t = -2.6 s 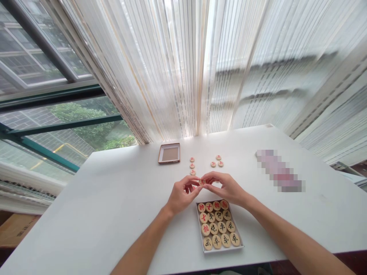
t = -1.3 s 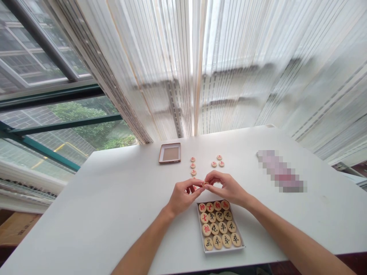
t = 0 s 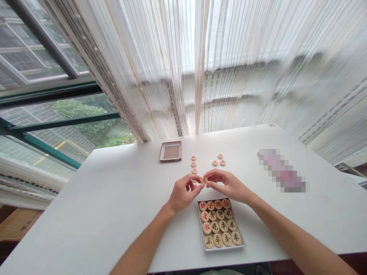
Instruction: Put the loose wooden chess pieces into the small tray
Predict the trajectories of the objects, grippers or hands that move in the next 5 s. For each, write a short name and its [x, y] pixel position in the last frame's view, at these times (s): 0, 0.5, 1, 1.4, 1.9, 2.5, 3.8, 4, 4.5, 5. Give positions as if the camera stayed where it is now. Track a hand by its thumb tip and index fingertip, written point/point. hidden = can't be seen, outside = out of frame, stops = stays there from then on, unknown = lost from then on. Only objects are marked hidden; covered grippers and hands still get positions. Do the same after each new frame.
round wooden chess piece with red character: [204, 180] [204, 181] [206, 179] [204, 180] [204, 181] [205, 181] [202, 184] [203, 183] [205, 181] [198, 175]
left hand: [203, 186]/[202, 180] [203, 187]/[202, 180] [203, 186]/[202, 180] [203, 186]/[202, 179] [204, 187]/[203, 180] [203, 186]/[203, 180] [203, 185]/[202, 182] [203, 185]/[202, 182] [203, 186]/[204, 182] [199, 178]/[199, 172]

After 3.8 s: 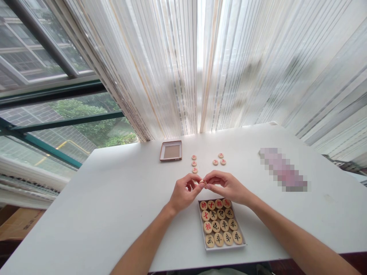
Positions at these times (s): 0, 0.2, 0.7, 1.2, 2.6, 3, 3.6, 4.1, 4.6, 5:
round wooden chess piece with red character: [203, 183] [203, 182] [205, 180] [199, 174] [203, 182] [204, 195] [212, 234] [211, 242] stops
left hand: [204, 184]/[202, 181] [203, 184]/[203, 181] [204, 185]/[204, 181] [199, 177]/[200, 170] [204, 182]/[204, 180] [205, 197]/[206, 191] [216, 238]/[217, 235] [218, 246]/[215, 244] [211, 240]/[212, 240] [210, 236]/[216, 233]
right hand: [207, 186]/[204, 183] [207, 185]/[203, 182] [208, 180]/[206, 180] [209, 179]/[206, 177] [225, 155]/[224, 152] [225, 156]/[223, 153] stops

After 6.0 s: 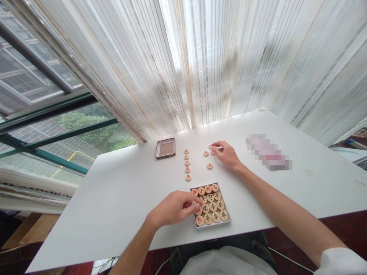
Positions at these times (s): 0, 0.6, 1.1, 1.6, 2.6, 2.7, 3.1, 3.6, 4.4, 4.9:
left hand: [198, 207]/[203, 207] [184, 157]/[185, 158] [185, 165]/[186, 167] [188, 175]/[187, 174] [185, 169]/[185, 172] [184, 167]/[185, 169] [185, 168]/[187, 165] [186, 169]/[187, 167] [184, 166]/[187, 163] [187, 170]/[188, 170]
right hand: [213, 148]/[212, 147] [214, 147]/[213, 146] [210, 150]/[209, 147] [208, 166]/[208, 164] [210, 163]/[209, 162] [213, 155]/[211, 154] [213, 156]/[211, 148] [213, 168]/[209, 154] [206, 162]/[202, 159] [206, 162]/[202, 159]

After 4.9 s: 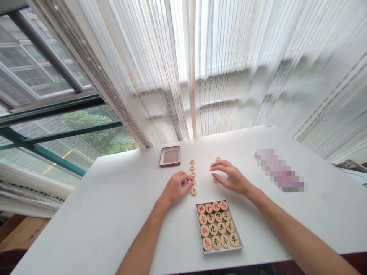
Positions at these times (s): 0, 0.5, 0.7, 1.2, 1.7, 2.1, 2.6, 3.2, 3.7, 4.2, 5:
round wooden chess piece with red character: [193, 182] [194, 182] [194, 182] [199, 179] [203, 180] [204, 179] [203, 179] [204, 183] [205, 183] [203, 181] [201, 184]
left hand: [193, 182]/[194, 182] [194, 184]/[193, 183] [194, 183]/[193, 183] [200, 183]/[197, 183] [203, 186]/[202, 178] [202, 185]/[203, 177] [202, 184]/[202, 178] [203, 187]/[204, 181] [204, 188]/[205, 181] [203, 185]/[203, 180] [203, 185]/[200, 182]
right hand: [214, 175]/[210, 172] [216, 172]/[211, 169] [216, 172]/[211, 169] [208, 181]/[204, 177] [206, 181]/[205, 180] [206, 182]/[204, 179] [207, 184]/[204, 178] [205, 182]/[206, 182] [206, 181]/[205, 181] [207, 185]/[204, 181] [204, 186]/[202, 184]

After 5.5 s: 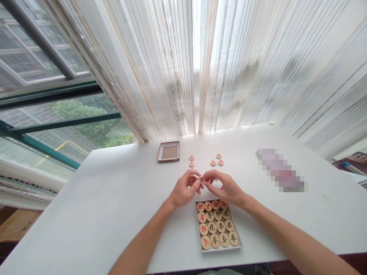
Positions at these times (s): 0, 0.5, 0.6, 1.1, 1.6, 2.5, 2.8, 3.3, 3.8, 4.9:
left hand: [202, 181]/[201, 177] [204, 185]/[202, 178] [205, 186]/[202, 178] [206, 188]/[205, 180] [204, 181]/[200, 180] [206, 188]/[204, 180] [205, 186]/[203, 179] [203, 182]/[200, 181] [204, 184]/[202, 179] [205, 185]/[203, 179]

